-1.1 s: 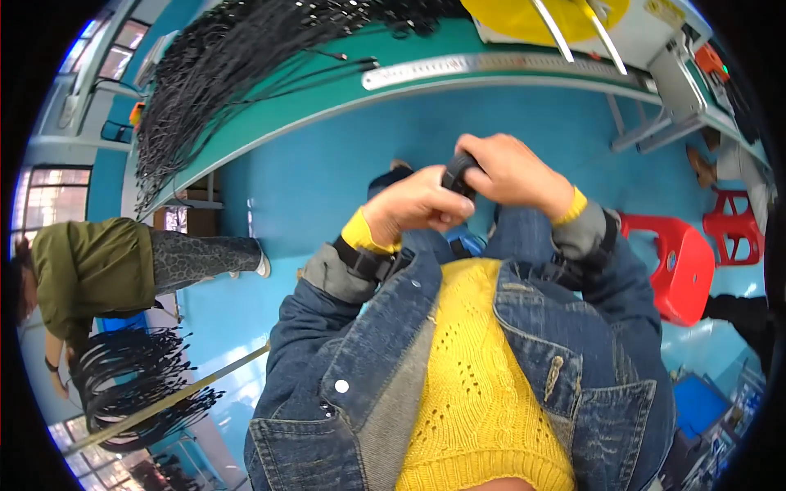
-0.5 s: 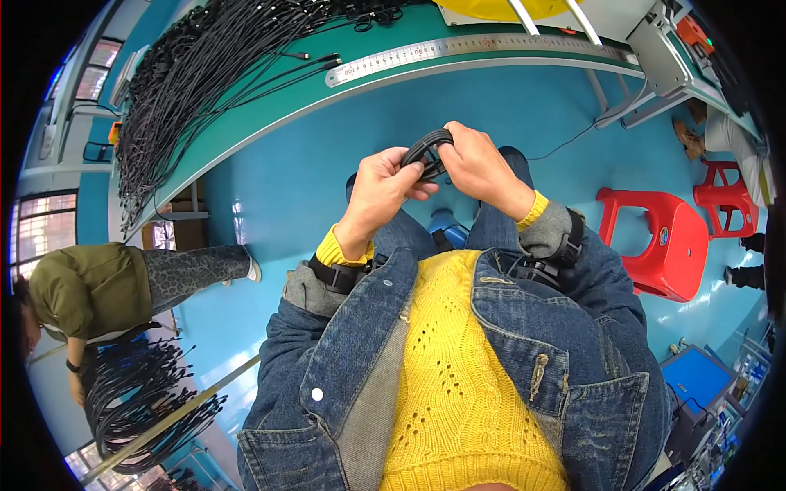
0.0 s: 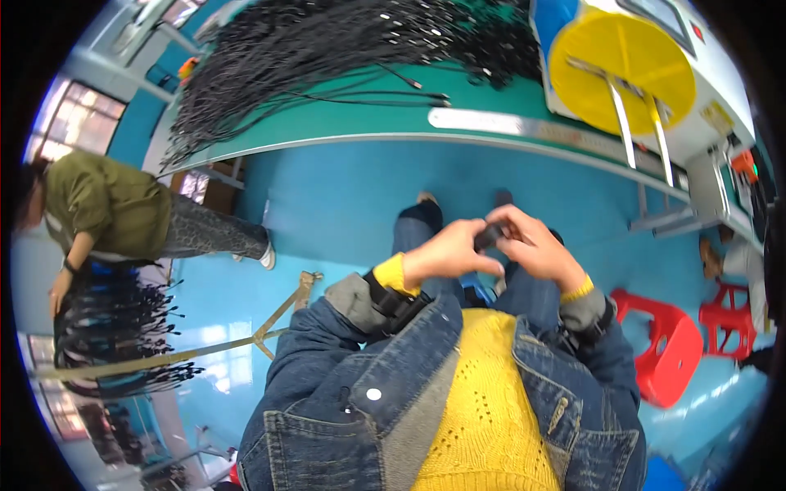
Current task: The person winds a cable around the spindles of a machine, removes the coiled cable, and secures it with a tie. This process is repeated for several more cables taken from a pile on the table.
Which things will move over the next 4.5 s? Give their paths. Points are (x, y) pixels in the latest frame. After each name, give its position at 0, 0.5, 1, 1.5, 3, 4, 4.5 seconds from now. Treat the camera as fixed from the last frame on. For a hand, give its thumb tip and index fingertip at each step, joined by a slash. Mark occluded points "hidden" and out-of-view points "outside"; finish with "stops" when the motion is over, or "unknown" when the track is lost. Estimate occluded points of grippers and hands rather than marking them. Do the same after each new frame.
black cable: (488, 237) (464, 259) hidden hidden hidden hidden hidden
black cable: hidden hidden hidden hidden (617, 91) (629, 121) (642, 143)
left hand: (501, 270)/(496, 249) (470, 267)/(460, 268) (316, 47)/(305, 42) (283, 46)/(289, 45) (589, 88)/(588, 81) (589, 129)/(599, 111) (621, 154)/(636, 123)
right hand: (496, 245)/(496, 232) (466, 244)/(481, 246) (495, 258)/(500, 260) (498, 240)/(505, 227) (640, 147)/(642, 146) (589, 268)/(585, 267) (603, 245)/(598, 244)

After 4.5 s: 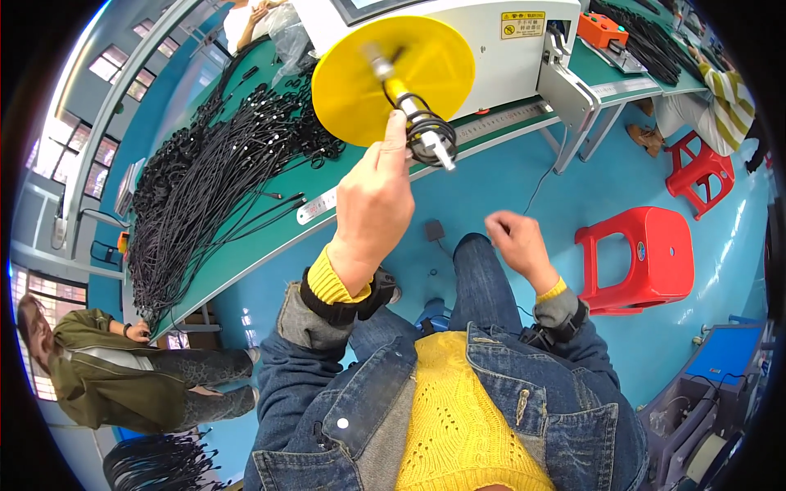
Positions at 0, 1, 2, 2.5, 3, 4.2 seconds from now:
black cable: (427, 133) (438, 137) (429, 114) (424, 120) (417, 127) (460, 113)
left hand: (415, 159)/(408, 123) (446, 167)/(392, 110) (515, 121)/(507, 117) (467, 145)/(459, 135) (406, 146)/(398, 151) (445, 136)/(434, 130)
right hand: (491, 225)/(489, 226) (433, 150)/(449, 85) (402, 160)/(417, 148) (404, 131)/(410, 101) (406, 146)/(424, 87) (454, 118)/(456, 85)

